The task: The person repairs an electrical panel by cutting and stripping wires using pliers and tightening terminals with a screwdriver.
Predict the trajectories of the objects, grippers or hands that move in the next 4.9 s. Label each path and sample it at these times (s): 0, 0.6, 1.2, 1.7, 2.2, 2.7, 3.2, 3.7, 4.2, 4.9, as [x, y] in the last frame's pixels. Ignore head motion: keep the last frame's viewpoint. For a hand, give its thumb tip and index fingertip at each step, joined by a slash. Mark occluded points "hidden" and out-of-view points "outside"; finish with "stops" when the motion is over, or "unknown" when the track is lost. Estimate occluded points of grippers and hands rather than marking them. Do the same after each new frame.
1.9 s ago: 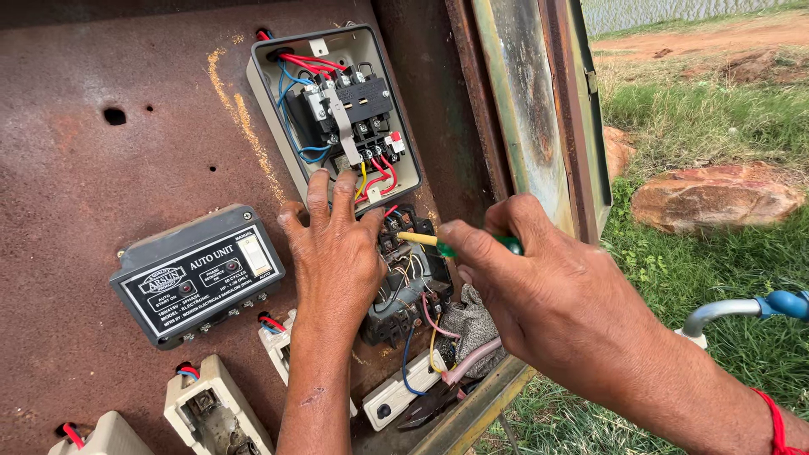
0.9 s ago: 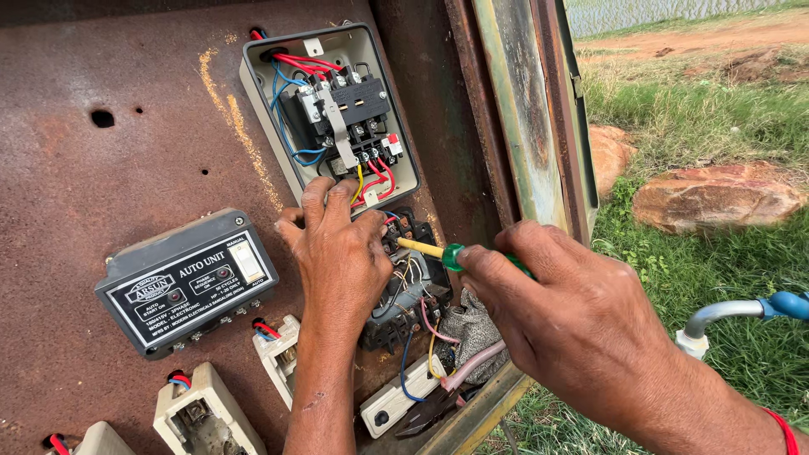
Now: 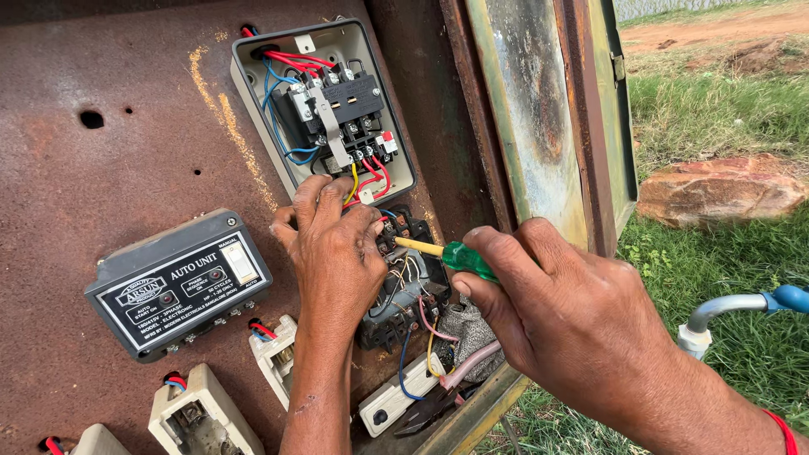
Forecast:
green-handled screwdriver with yellow shaft: [458, 257] [459, 253] [463, 258] [468, 259] [475, 263] [512, 323] [449, 390] [416, 425] stops
short red wire: [383, 220] [388, 215] hidden hidden [388, 216] [386, 228] [387, 232] [388, 235] [386, 239] [388, 243]
left hand: [369, 228]/[375, 220] [382, 228]/[377, 217] [384, 225]/[381, 216] [391, 226]/[384, 213] [377, 215]/[377, 208] [378, 242]/[378, 225] [386, 263]/[392, 227] [378, 237]/[386, 228] [381, 235]/[386, 232] [383, 244]/[390, 230]
right hand: [469, 288]/[479, 241] [480, 290]/[480, 251] [481, 297]/[483, 264] [484, 299]/[486, 265] [490, 299]/[495, 268] [532, 327]/[536, 310] [469, 388]/[454, 375] [455, 376]/[460, 380] [447, 397]/[468, 391] [450, 382]/[471, 364]

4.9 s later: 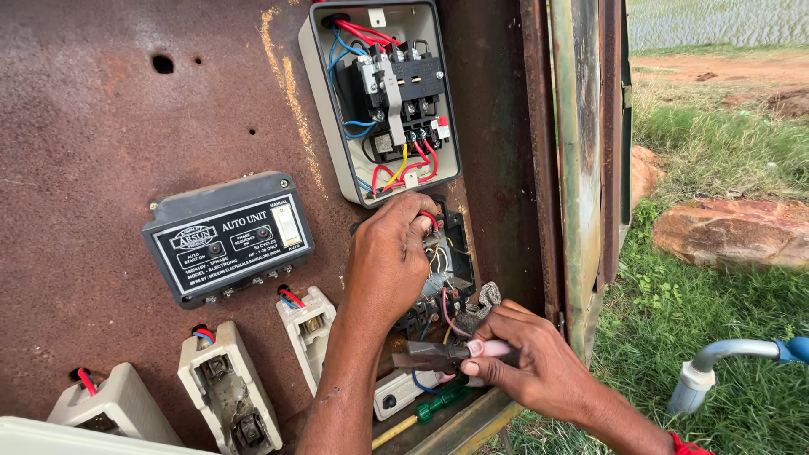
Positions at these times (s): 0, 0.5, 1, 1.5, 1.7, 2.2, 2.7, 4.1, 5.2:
pink-handled pliers: [465, 353] [514, 343] [494, 313] [477, 280] [482, 280] [480, 274] [478, 260] [472, 269] [468, 265]
short red wire: [430, 219] [449, 215] [438, 204] [438, 205] [436, 207] [441, 214] [443, 220] stops
left hand: [423, 220]/[432, 207] [433, 223]/[436, 206] [429, 215]/[440, 208] [433, 217]/[440, 211] [433, 219]/[440, 208] [433, 223]/[442, 212] [431, 229]/[436, 216] [426, 230]/[435, 213] [428, 225]/[433, 232]
right hand: [467, 366]/[489, 353] [516, 342]/[487, 353] [482, 377]/[464, 318] [465, 325]/[459, 270] [478, 326]/[465, 275] [483, 329]/[455, 282] [470, 308]/[458, 281] [467, 312]/[469, 271] [466, 288]/[478, 262]

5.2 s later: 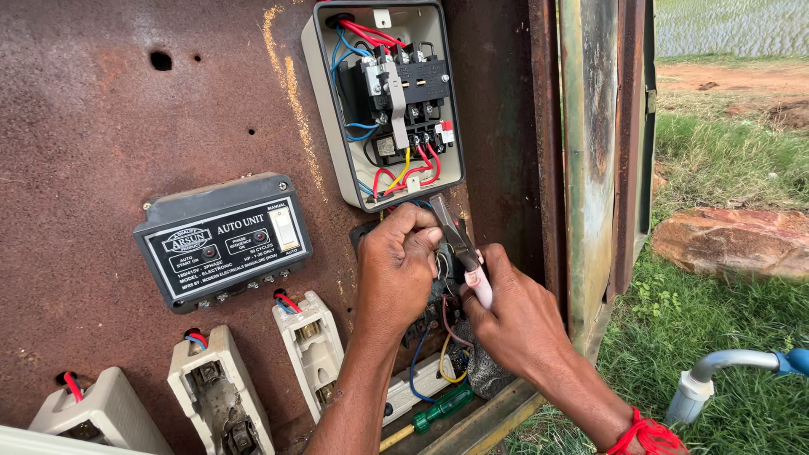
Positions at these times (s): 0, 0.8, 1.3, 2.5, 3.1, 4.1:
pink-handled pliers: [473, 272] [471, 269] [476, 274] [499, 236] [491, 243] [424, 397]
left hand: [432, 230]/[437, 237] [428, 230]/[434, 227] [439, 220]/[435, 227] [434, 232]/[438, 253] [438, 239]/[446, 251] [440, 238]/[450, 233]
right hand: [469, 295]/[483, 268] [470, 292]/[474, 234] [447, 289]/[453, 279] [458, 238]/[458, 209] [459, 237]/[470, 225] [445, 412]/[428, 382]

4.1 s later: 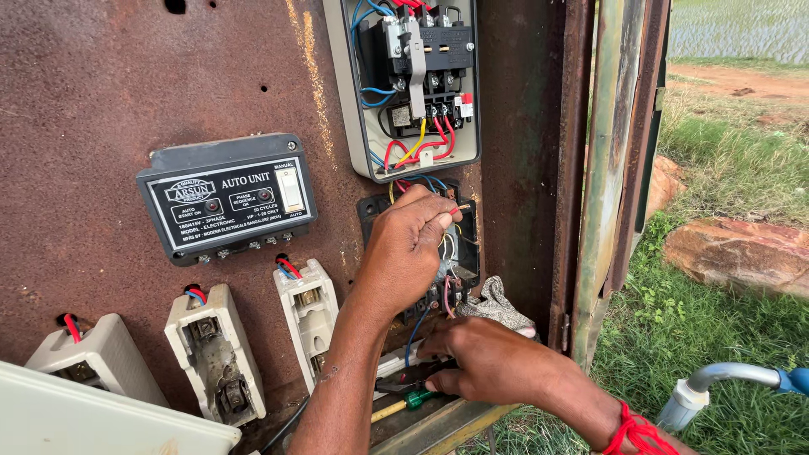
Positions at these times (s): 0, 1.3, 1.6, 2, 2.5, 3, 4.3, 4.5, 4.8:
pink-handled pliers: [415, 374] [463, 365] [463, 365] [463, 365] [463, 365] [460, 368] [499, 318] [511, 303] [516, 300]
left hand: [446, 216]/[457, 212] [437, 228]/[455, 214] [434, 227]/[453, 212] [433, 229]/[450, 215] [436, 230]/[454, 218] [445, 228]/[454, 218] stops
right hand: [434, 391]/[420, 361] [472, 214]/[479, 228] [489, 206]/[482, 220] [461, 224]/[454, 231] [472, 240]/[479, 227] [468, 367]/[477, 361] [484, 294]/[466, 311] [513, 327]/[465, 313] [520, 344]/[507, 302]

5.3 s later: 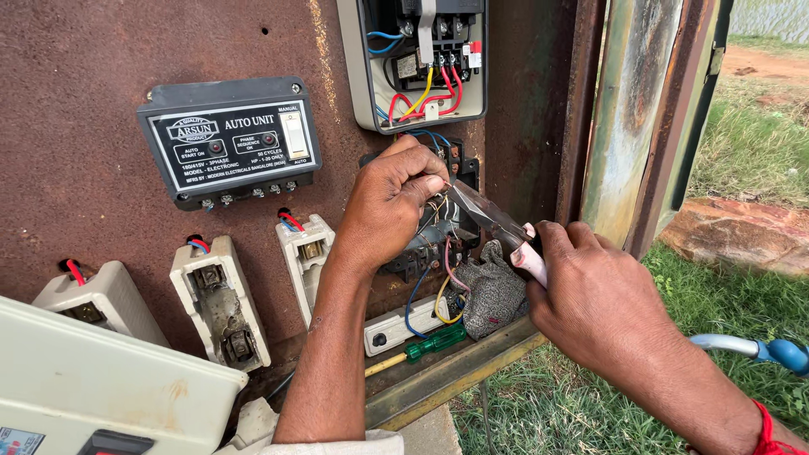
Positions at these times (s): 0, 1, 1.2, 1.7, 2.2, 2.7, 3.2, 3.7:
pink-handled pliers: [521, 250] [510, 254] [499, 251] [510, 266] [498, 252] [497, 273] [496, 255] [505, 269]
right hand: [537, 281]/[545, 223] [523, 286]/[531, 227] [518, 278]/[527, 227] [508, 307]/[481, 281] [511, 281]/[522, 221] [495, 323]/[466, 304] [511, 284]/[515, 229] [499, 314]/[493, 299]

